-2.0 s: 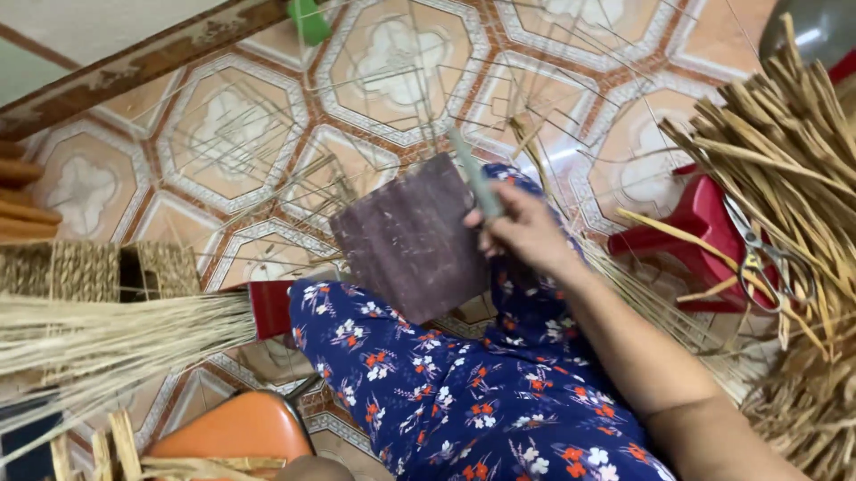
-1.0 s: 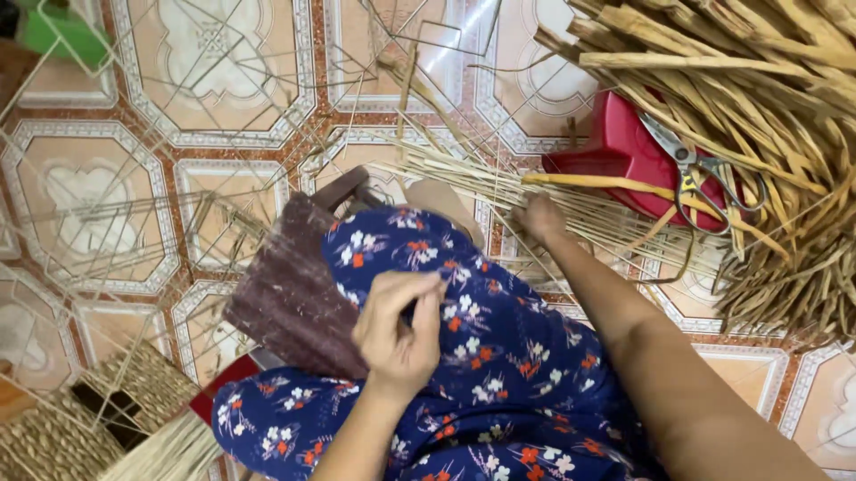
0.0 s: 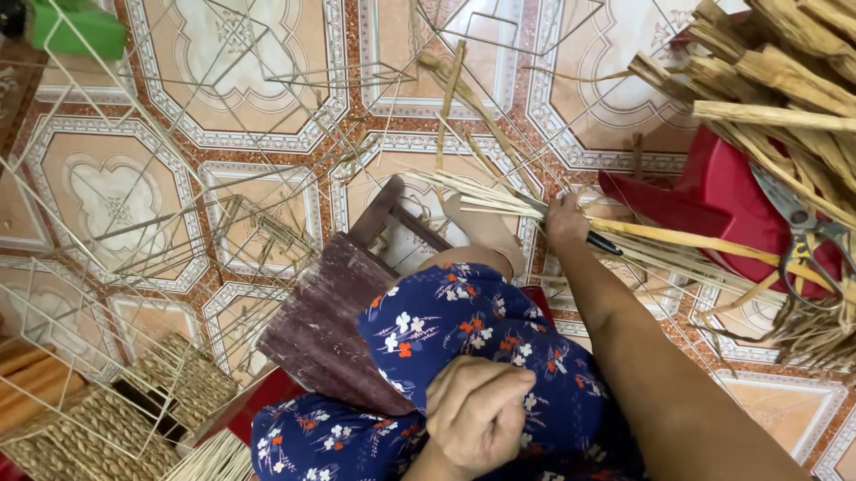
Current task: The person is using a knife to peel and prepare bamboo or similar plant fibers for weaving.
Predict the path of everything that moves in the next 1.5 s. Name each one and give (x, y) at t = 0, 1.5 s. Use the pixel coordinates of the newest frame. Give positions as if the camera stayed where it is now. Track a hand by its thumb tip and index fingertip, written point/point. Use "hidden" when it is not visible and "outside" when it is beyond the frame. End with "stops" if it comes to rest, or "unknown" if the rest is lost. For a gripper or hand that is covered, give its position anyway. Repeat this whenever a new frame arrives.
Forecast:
bundle of pale bamboo strips: (602, 238) outside
left hand: (517, 375)/(520, 368) outside/(452, 433)
right hand: (555, 215)/(558, 205) outside

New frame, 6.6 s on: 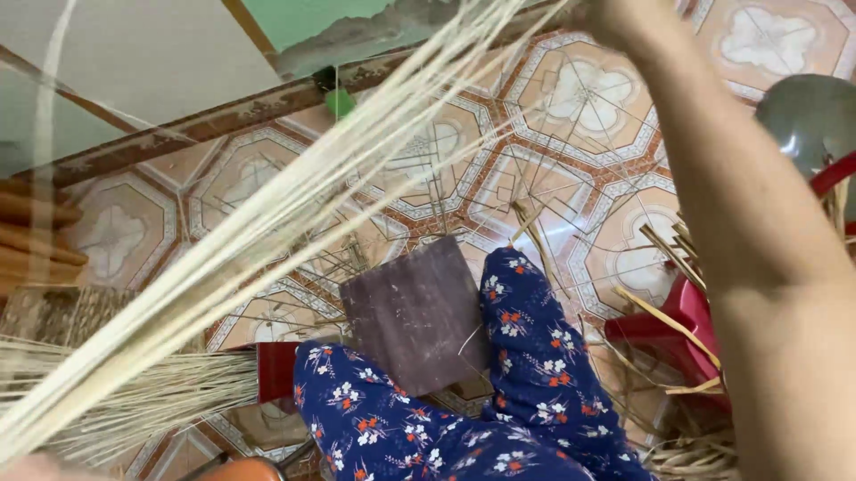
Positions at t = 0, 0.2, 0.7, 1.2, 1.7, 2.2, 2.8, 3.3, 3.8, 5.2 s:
black-handled knife: hidden (596, 195) (649, 380) (634, 368) (622, 358) (611, 349) outside (478, 402) (474, 333) (434, 451)
bundle of pale bamboo strips: (254, 227) (368, 257) (440, 256) (471, 258) (484, 266) (489, 269) (475, 261) (400, 408) stops
single pale bamboo strip: hidden hidden hidden hidden hidden hidden outside (369, 438) (362, 390) (456, 348)
left hand: outside/(19, 452) (73, 443)/(113, 449) (248, 389)/(272, 387) (313, 376)/(330, 369) (305, 399)/(323, 390) (311, 397)/(330, 388) (340, 381)/(354, 366) (422, 451)/(432, 419) outside (385, 441)/(376, 426)
right hand: (547, 65)/(544, 50) (547, 198)/(545, 182) (616, 347)/(615, 352) (592, 348)/(599, 356) (583, 339)/(586, 338) (593, 329)/(592, 332) outside/(840, 284) (430, 440)/(385, 402) (410, 356)/(389, 342) (430, 450)/(396, 403)

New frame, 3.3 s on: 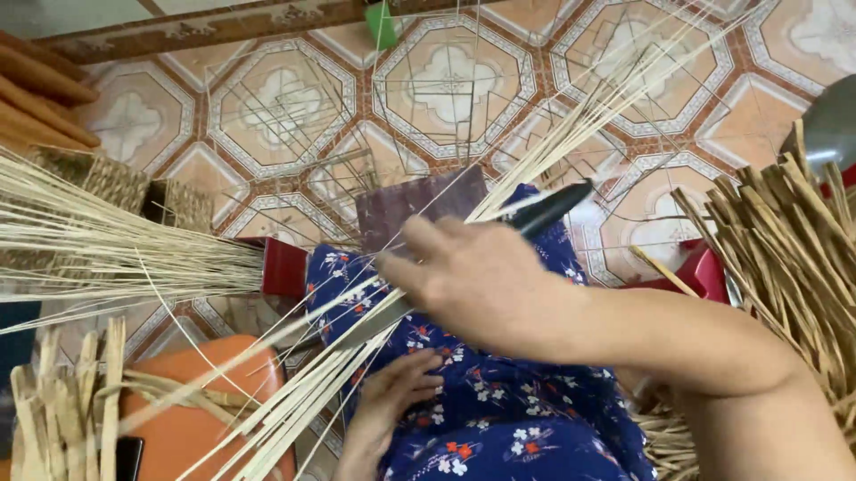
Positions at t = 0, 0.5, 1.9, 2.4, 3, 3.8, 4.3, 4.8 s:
black-handled knife: (461, 265) (461, 253) (420, 331) (423, 351) (421, 351) (421, 346) (417, 342) (398, 330)
single pale bamboo strip: (374, 283) (362, 288) (447, 240) (436, 245) (430, 245) (429, 245) (437, 246) (442, 239)
left hand: (405, 363)/(415, 345) (269, 375)/(268, 354) (380, 318)/(375, 302) (378, 316)/(367, 301) (382, 316)/(370, 304) (373, 320)/(369, 308) (369, 319)/(366, 312) (374, 324)/(366, 304)
right hand: (421, 292)/(390, 257) (405, 269)/(388, 256) (417, 326)/(391, 295) (410, 338)/(390, 296) (409, 332)/(387, 296) (408, 325)/(387, 296) (404, 329)/(383, 298) (404, 342)/(384, 308)

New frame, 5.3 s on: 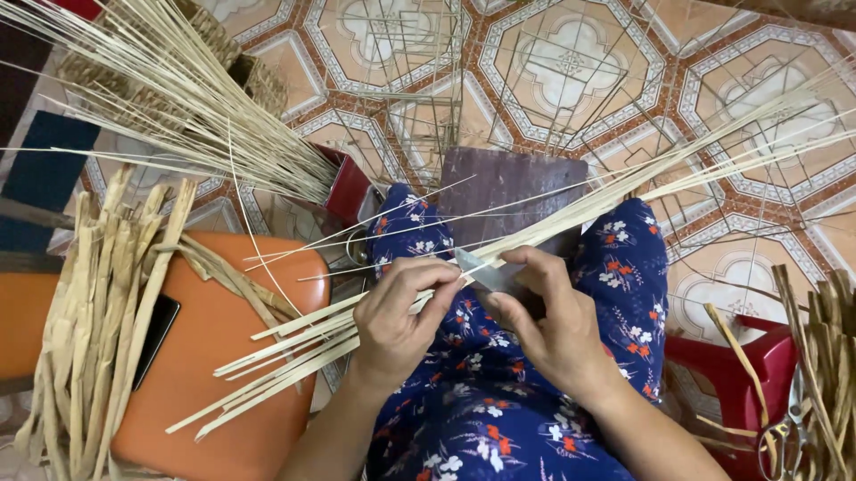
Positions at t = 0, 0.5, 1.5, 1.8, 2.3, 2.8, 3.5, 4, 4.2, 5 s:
black-handled knife: (515, 287) (485, 316) (472, 325) (482, 322) (478, 328) (506, 301) (486, 310) (502, 302) (510, 293) (520, 288)
single pale bamboo strip: (609, 200) (555, 205) (518, 221) (515, 234) (504, 226) (546, 229) (548, 227) (547, 231) (551, 228) (534, 245)
left hand: (459, 278)/(448, 271) (412, 314)/(401, 316) (417, 331)/(416, 316) (432, 324)/(428, 318) (446, 341)/(439, 338) (419, 378)/(413, 381) (446, 337)/(453, 336) (441, 327)/(450, 345) (441, 331)/(455, 347) (426, 348)/(437, 369)
right hand: (494, 296)/(514, 253) (450, 320)/(463, 282) (451, 337)/(457, 280) (464, 335)/(467, 279) (468, 337)/(461, 291) (497, 311)/(493, 278) (472, 321)/(470, 282) (493, 312)/(485, 266) (507, 299)/(500, 259) (514, 292)/(505, 263)

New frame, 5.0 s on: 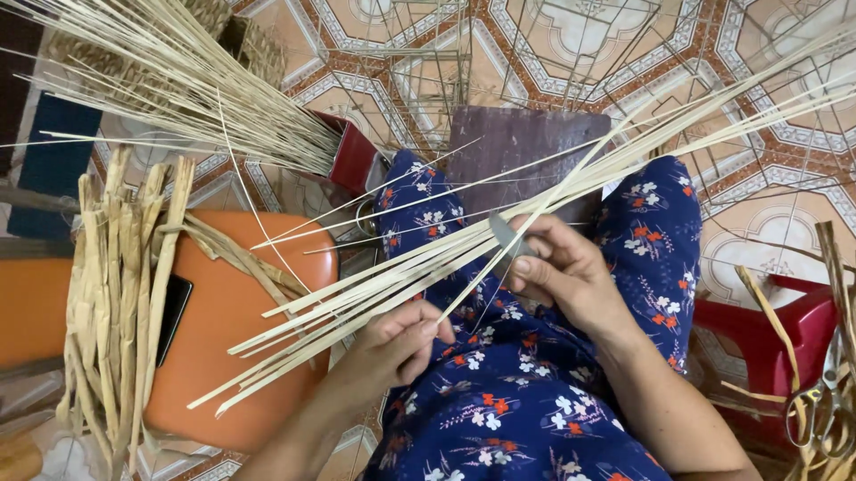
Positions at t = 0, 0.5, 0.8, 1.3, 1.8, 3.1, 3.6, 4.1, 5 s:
black-handled knife: (528, 257) (545, 239) (512, 259) (569, 236) (543, 259) (571, 244) (618, 238) (677, 218) (686, 242)
single pale bamboo strip: (542, 210) (556, 207) (524, 218) (578, 211) (561, 228) (597, 229) (608, 231) (589, 248) (572, 164)
left hand: (433, 323)/(447, 343) (358, 366)/(376, 338) (464, 297)/(479, 279) (422, 338)/(432, 358) (465, 310)/(489, 300) (485, 289)/(498, 308) (411, 350)/(417, 370) (373, 369)/(378, 388) (463, 243)/(479, 251)
right hand: (522, 261)/(511, 231) (537, 244)/(534, 210) (503, 273)/(493, 238) (566, 239)/(562, 206) (535, 263)/(526, 231) (568, 246)/(560, 219) (611, 219)/(613, 193) (678, 182)/(676, 166) (689, 199)/(667, 178)

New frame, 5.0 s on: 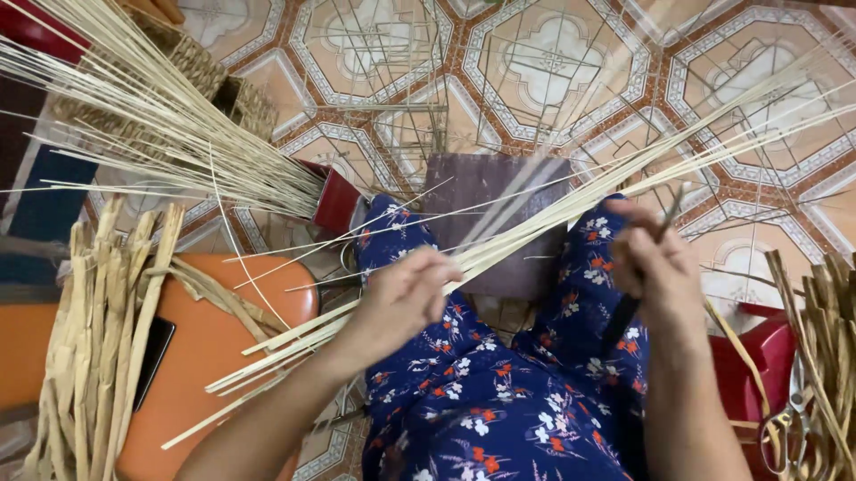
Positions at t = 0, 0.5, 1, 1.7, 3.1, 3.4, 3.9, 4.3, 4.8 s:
black-handled knife: (645, 267) (798, 242) (709, 253) (610, 266) (582, 323) (588, 315) (604, 280) (832, 258) outside
single pale bamboo strip: (515, 200) (674, 194) outside (489, 1) (455, 23) stops
single pale bamboo strip: hidden hidden hidden hidden (488, 194) (482, 186) (560, 179) (655, 274) (661, 231)
left hand: (440, 271)/(456, 279) (473, 250)/(488, 255) (364, 34)/(377, 36) (342, 66)/(346, 61) (473, 210)/(471, 207) (447, 210)/(445, 199) (377, 304)/(387, 277) (449, 336)/(474, 314) (419, 320)/(434, 311)
right hand: (643, 228)/(624, 210) outside/(849, 174) unknown

